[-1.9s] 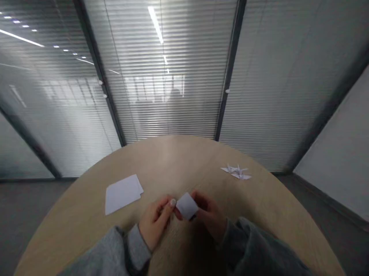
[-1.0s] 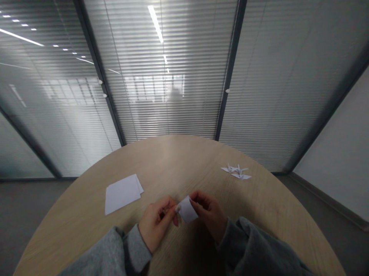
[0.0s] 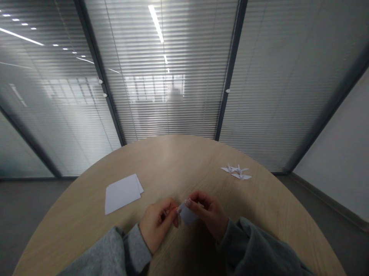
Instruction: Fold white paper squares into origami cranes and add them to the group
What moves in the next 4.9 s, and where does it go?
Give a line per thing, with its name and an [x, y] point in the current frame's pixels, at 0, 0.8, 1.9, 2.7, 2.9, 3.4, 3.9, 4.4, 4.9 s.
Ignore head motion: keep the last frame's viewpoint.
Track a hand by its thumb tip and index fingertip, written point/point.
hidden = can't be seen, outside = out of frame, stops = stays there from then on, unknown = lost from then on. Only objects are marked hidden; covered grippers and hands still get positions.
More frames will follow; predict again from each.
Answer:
partly folded white origami paper: [188, 212] [182, 202] [184, 202] [182, 204] [182, 204] [178, 205] stops
left hand: [180, 208]/[177, 222] [174, 196]/[173, 211] [182, 215]/[184, 193] [181, 213]/[185, 193] [181, 215]/[185, 193] [180, 209]/[180, 197] [177, 203]/[178, 196] [174, 204]/[177, 197] [178, 206]/[178, 196]
right hand: [185, 201]/[189, 206] [190, 197]/[186, 199] [187, 201]/[185, 201] [186, 208]/[180, 211] [186, 209]/[181, 212] [184, 212]/[177, 206] [183, 209]/[180, 207] [181, 212]/[184, 212] [181, 211]/[187, 214]

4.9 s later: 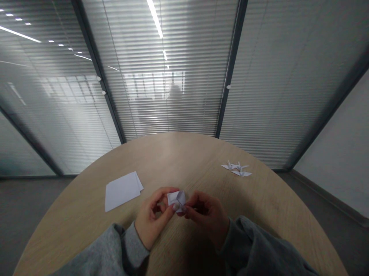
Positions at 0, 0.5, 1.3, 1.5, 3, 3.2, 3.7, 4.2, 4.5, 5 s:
left hand: [177, 203]/[177, 193] [174, 202]/[177, 193] [173, 200]/[177, 191] [172, 201]/[177, 191] [176, 199]/[176, 192] [176, 200]/[176, 192] [179, 206]/[179, 195] [178, 199]/[174, 190] [179, 201]/[175, 190] [178, 200]/[175, 209]
right hand: [180, 208]/[187, 210] [181, 207]/[189, 210] [181, 210]/[188, 208] [186, 202]/[188, 203] [183, 204]/[187, 199] [186, 201]/[188, 199] [181, 207]/[187, 196] [182, 205]/[190, 194] [182, 207]/[187, 194] [182, 204]/[187, 193]

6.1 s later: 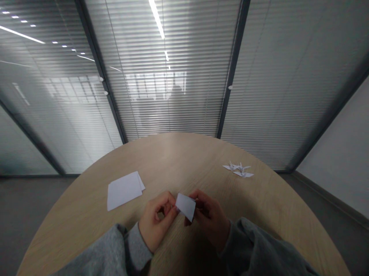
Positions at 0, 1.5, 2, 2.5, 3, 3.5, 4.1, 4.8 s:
partly folded white origami paper: [186, 206] [184, 215] [185, 217] [186, 219] [186, 221] [187, 223] [187, 222] [186, 218]
left hand: [180, 204]/[173, 217] [186, 207]/[184, 206] [185, 209]/[184, 212] [187, 210]/[186, 213] [187, 209]/[187, 217] [185, 211]/[186, 220] [185, 210]/[186, 218] [184, 207]/[186, 211]
right hand: [186, 204]/[185, 209] [189, 205]/[182, 202] [184, 210]/[182, 204] [186, 206]/[187, 208] [187, 204]/[188, 208] [187, 204]/[192, 212] [189, 203]/[193, 213] [189, 203]/[190, 209]

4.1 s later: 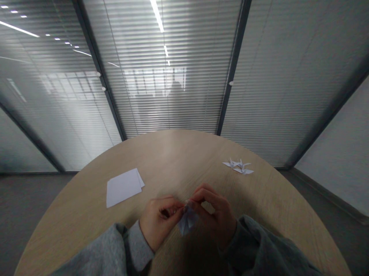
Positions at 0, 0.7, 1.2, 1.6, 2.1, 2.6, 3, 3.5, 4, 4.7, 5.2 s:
partly folded white origami paper: [187, 219] [186, 215] [184, 209] [185, 206] [185, 207] [187, 208] [184, 204] [184, 204] [180, 202] [176, 200] [180, 199]
left hand: [185, 207]/[186, 215] [184, 204]/[186, 208] [180, 200]/[183, 204] [178, 201]/[183, 204] [177, 201]/[177, 205] [179, 200]/[179, 193] [179, 198]/[179, 207] [180, 201]/[181, 205] [182, 205]/[183, 206] [183, 198]/[181, 203] [181, 204]/[182, 206]
right hand: [189, 200]/[193, 210] [189, 200]/[190, 206] [187, 202]/[187, 200] [187, 201]/[191, 202] [185, 201]/[188, 199] [188, 200]/[188, 192] [193, 200]/[189, 192] [188, 200]/[188, 201] [187, 203]/[184, 199] [195, 204]/[183, 205] [190, 202]/[185, 205]

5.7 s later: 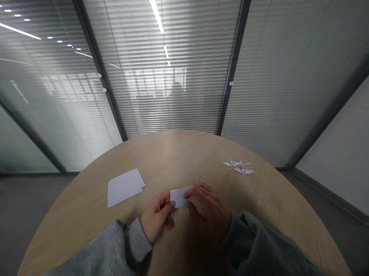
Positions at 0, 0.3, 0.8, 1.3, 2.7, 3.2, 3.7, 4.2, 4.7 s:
partly folded white origami paper: [180, 197] [181, 197] [184, 201] [184, 200] [186, 204] [187, 201] [188, 200] [188, 200] [186, 204]
left hand: [181, 203]/[183, 203] [182, 200]/[186, 201] [187, 206]/[184, 220] [189, 207]/[186, 218] [185, 211]/[187, 221] [185, 214]/[189, 218] [185, 204]/[184, 223] [181, 203]/[186, 223] [189, 208]/[189, 221]
right hand: [190, 202]/[185, 202] [192, 199]/[188, 196] [192, 200]/[188, 194] [192, 198]/[189, 193] [190, 198]/[190, 197] [192, 196]/[193, 196] [192, 195]/[194, 194] [192, 194]/[195, 193] [189, 199]/[191, 197]

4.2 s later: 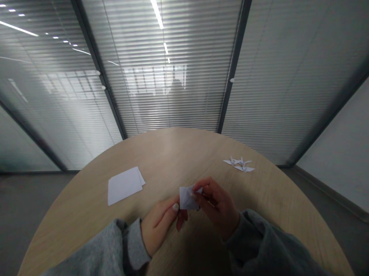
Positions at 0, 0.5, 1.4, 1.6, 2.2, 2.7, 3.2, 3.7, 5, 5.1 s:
partly folded white origami paper: [189, 199] [186, 202] [181, 204] [182, 201] [183, 199] [181, 202] [181, 205] [180, 205] [175, 204] [176, 205]
left hand: [181, 202]/[187, 221] [189, 207]/[190, 219] [186, 204]/[182, 223] [185, 203]/[183, 220] [183, 201]/[178, 219] [184, 202]/[181, 220] [184, 205]/[186, 222] [185, 206]/[182, 222] [186, 205]/[183, 214] [186, 206]/[183, 215]
right hand: [192, 192]/[195, 191] [189, 198]/[192, 196] [192, 199]/[195, 203] [191, 197]/[192, 188] [185, 203]/[188, 208] [188, 199]/[191, 207] [189, 198]/[190, 208] [189, 194]/[191, 209] [191, 192]/[192, 203] [188, 196]/[190, 203]

